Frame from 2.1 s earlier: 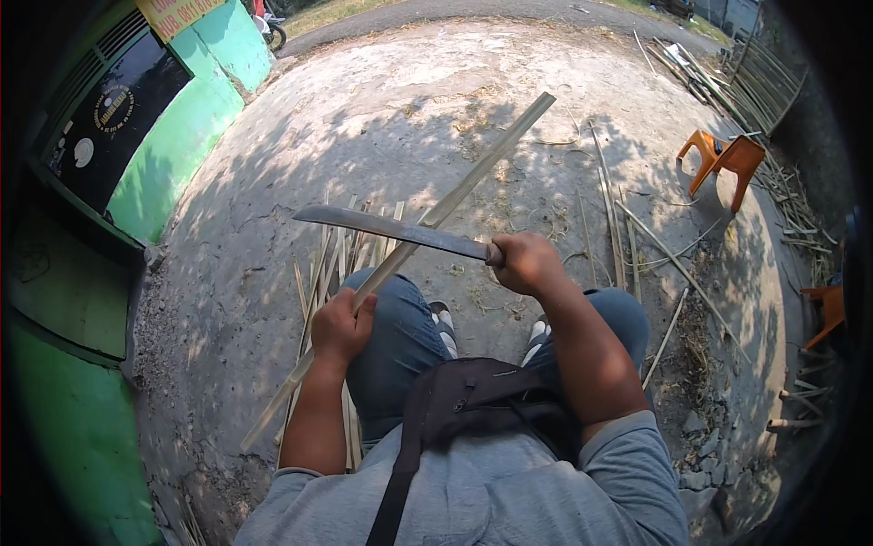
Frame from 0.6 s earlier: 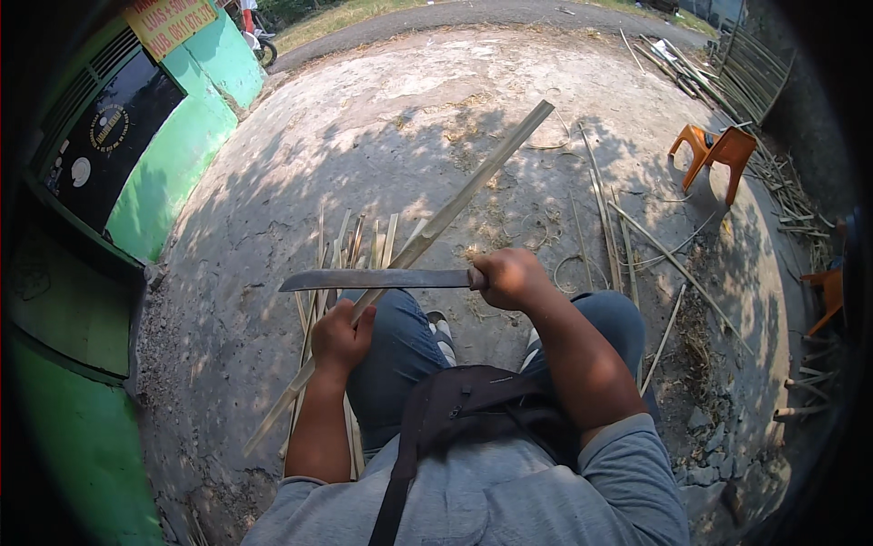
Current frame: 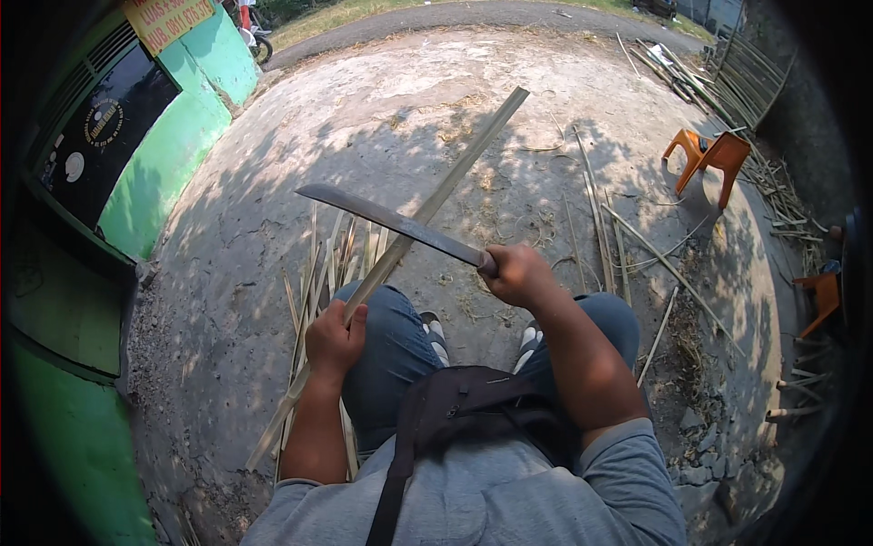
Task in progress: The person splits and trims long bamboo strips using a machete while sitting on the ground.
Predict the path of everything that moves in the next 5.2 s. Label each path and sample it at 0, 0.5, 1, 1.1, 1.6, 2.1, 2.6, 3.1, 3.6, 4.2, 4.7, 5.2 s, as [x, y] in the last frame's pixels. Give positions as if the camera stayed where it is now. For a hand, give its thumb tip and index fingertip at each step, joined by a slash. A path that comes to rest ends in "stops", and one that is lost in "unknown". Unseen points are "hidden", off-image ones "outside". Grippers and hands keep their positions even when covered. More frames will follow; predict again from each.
machete with wooden handle: [405, 227] [439, 185] [386, 278] [381, 291] [403, 239] [404, 226] [392, 254] [404, 240] [413, 222] [434, 197] [385, 269] [418, 212]
right hand: [485, 264]/[489, 262] [509, 244]/[515, 243] [476, 281]/[479, 278] [474, 288]/[476, 285] [495, 255]/[504, 257] [486, 268]/[492, 263] [479, 273]/[487, 270] [490, 259]/[497, 259] [493, 258]/[497, 256] [501, 246]/[505, 248] [474, 277]/[474, 276] [490, 257]/[492, 258]

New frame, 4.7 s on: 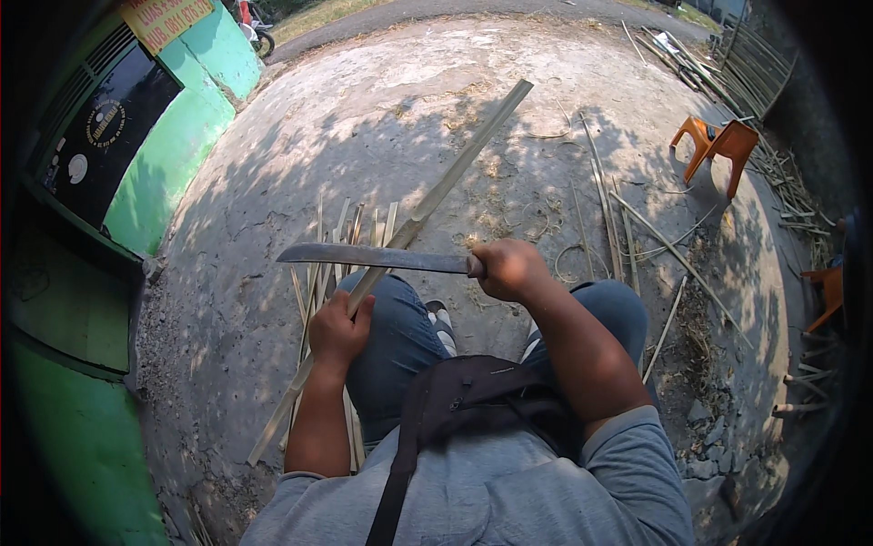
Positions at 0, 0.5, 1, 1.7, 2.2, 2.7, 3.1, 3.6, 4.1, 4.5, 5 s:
machete with wooden handle: [389, 258] [422, 200] [398, 257] [394, 257] [414, 207] [410, 224] [410, 214] [423, 203] [389, 250] [429, 195] [390, 253]
right hand: [479, 265]/[479, 264] [495, 245]/[497, 246] [490, 259]/[493, 260] [482, 266]/[484, 262] [493, 249]/[496, 248] [495, 243]/[502, 246] [486, 251]/[490, 251] [499, 240]/[504, 241] [474, 266]/[477, 263] [503, 236]/[507, 238] [476, 265]/[478, 265]

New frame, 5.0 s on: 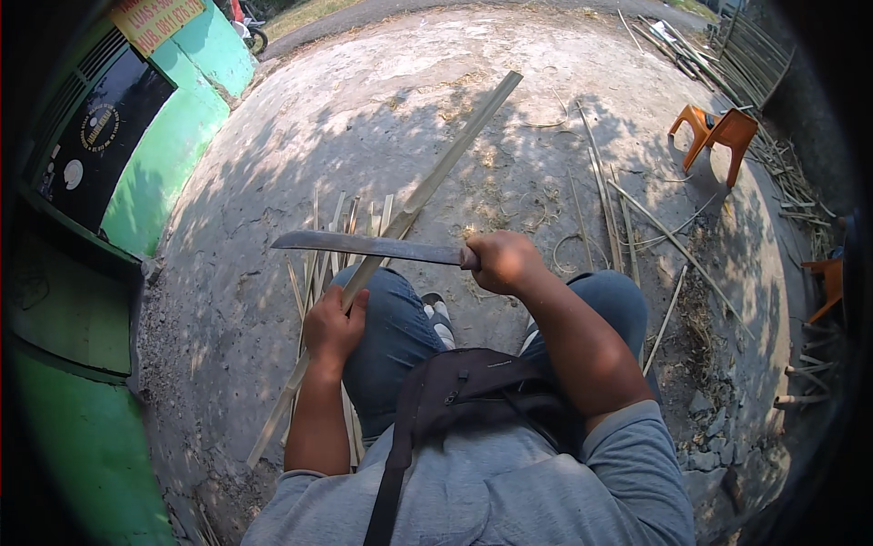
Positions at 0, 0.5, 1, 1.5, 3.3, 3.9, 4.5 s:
machete with wooden handle: [383, 247] [411, 203] [390, 230] [391, 233] [388, 230] [395, 231] [383, 247]
long flat bamboo strip: [386, 242] [382, 246] [385, 241] [387, 242] [386, 246] [383, 261] [383, 261]
right hand: [471, 257]/[474, 257] [493, 237]/[494, 238] [478, 252]/[479, 250] [485, 253]/[481, 249] [480, 252]/[479, 250] [483, 252]/[485, 249] [476, 260]/[476, 257]

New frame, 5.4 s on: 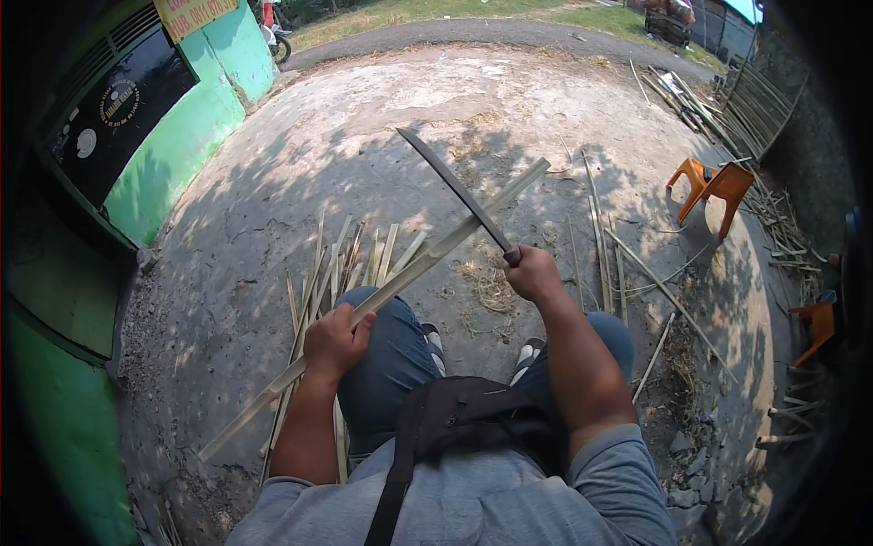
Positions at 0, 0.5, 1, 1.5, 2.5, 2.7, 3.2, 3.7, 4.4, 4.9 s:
machete with wooden handle: [467, 198] [402, 256] [388, 272] [426, 231] [398, 260] [453, 205] [404, 249] [398, 268] [426, 221] [384, 278]
long flat bamboo strip: [385, 292] [378, 299] [380, 291] [384, 289] [392, 279] [390, 283] [393, 270] [393, 275] [393, 275] [391, 282]
right hand: [505, 261]/[507, 256] [483, 277]/[493, 279] [474, 290]/[478, 290] [490, 280]/[491, 278] [482, 281]/[485, 281] [504, 263]/[506, 265] [488, 280]/[489, 278] [485, 281]/[488, 280] [497, 266]/[500, 265] [475, 292]/[475, 292]

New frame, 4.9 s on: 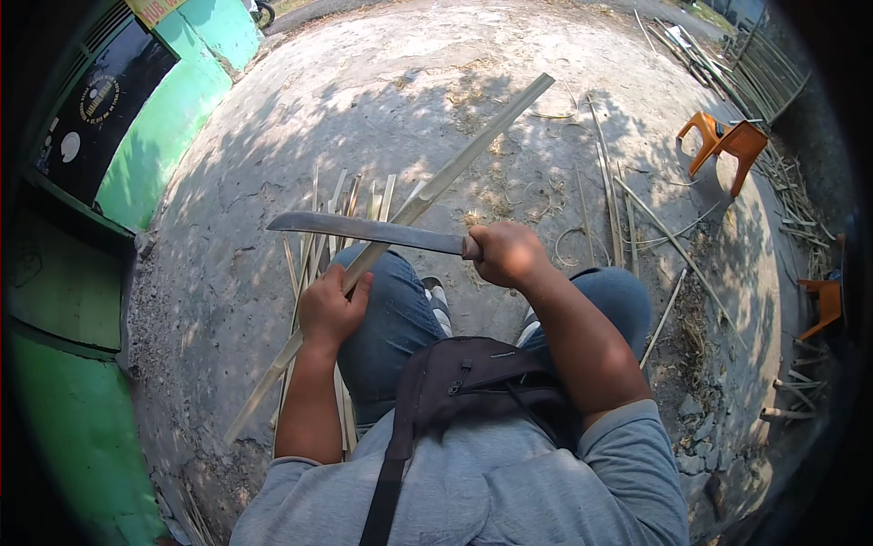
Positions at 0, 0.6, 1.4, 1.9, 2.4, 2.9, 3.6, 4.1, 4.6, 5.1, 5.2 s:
machete with wooden handle: [382, 232] [387, 209] [386, 234] [425, 169] [419, 180] [397, 204] [401, 211] [435, 167] [437, 178] [401, 201] [437, 158]
long flat bamboo strip: [389, 236] [388, 231] [388, 233] [389, 229] [389, 229] [391, 228] [392, 229] [387, 233] [376, 252] [385, 233] [385, 235]
right hand: [482, 244]/[481, 244] [479, 240]/[484, 239] [480, 246]/[481, 245] [497, 223]/[500, 223] [503, 222]/[504, 221] [487, 237]/[487, 234] [497, 234]/[497, 232] [500, 220]/[502, 223] [505, 226]/[505, 223] [495, 230]/[495, 228] [508, 215]/[510, 213]

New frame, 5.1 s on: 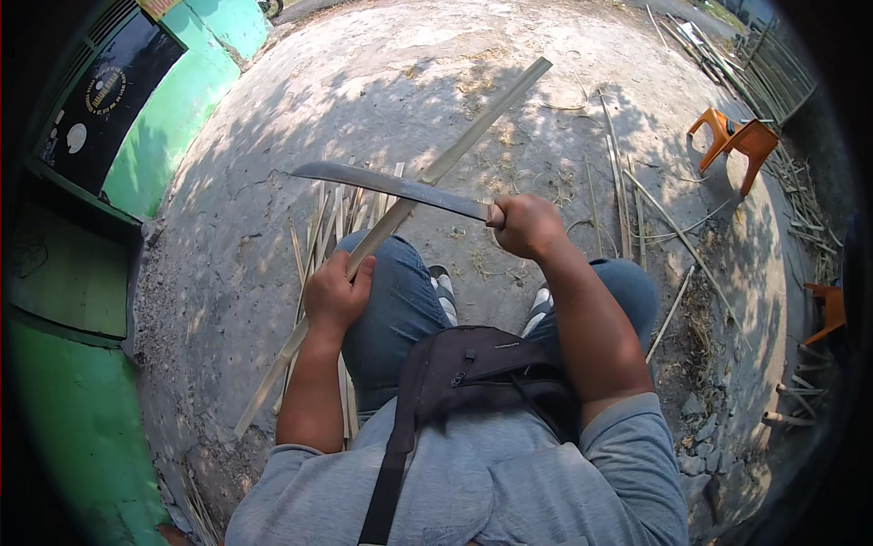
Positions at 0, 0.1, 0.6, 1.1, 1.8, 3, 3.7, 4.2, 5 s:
machete with wooden handle: [406, 190] [443, 147] [391, 206] [447, 146] [459, 139] [393, 222] [383, 218] [400, 191] [393, 207]
right hand: [501, 219]/[501, 218] [514, 205]/[516, 204] [492, 230]/[488, 227] [504, 216]/[508, 211] [508, 210]/[514, 206] [486, 231]/[491, 232] [482, 240]/[480, 236] [486, 228]/[488, 227] [483, 229]/[484, 228]

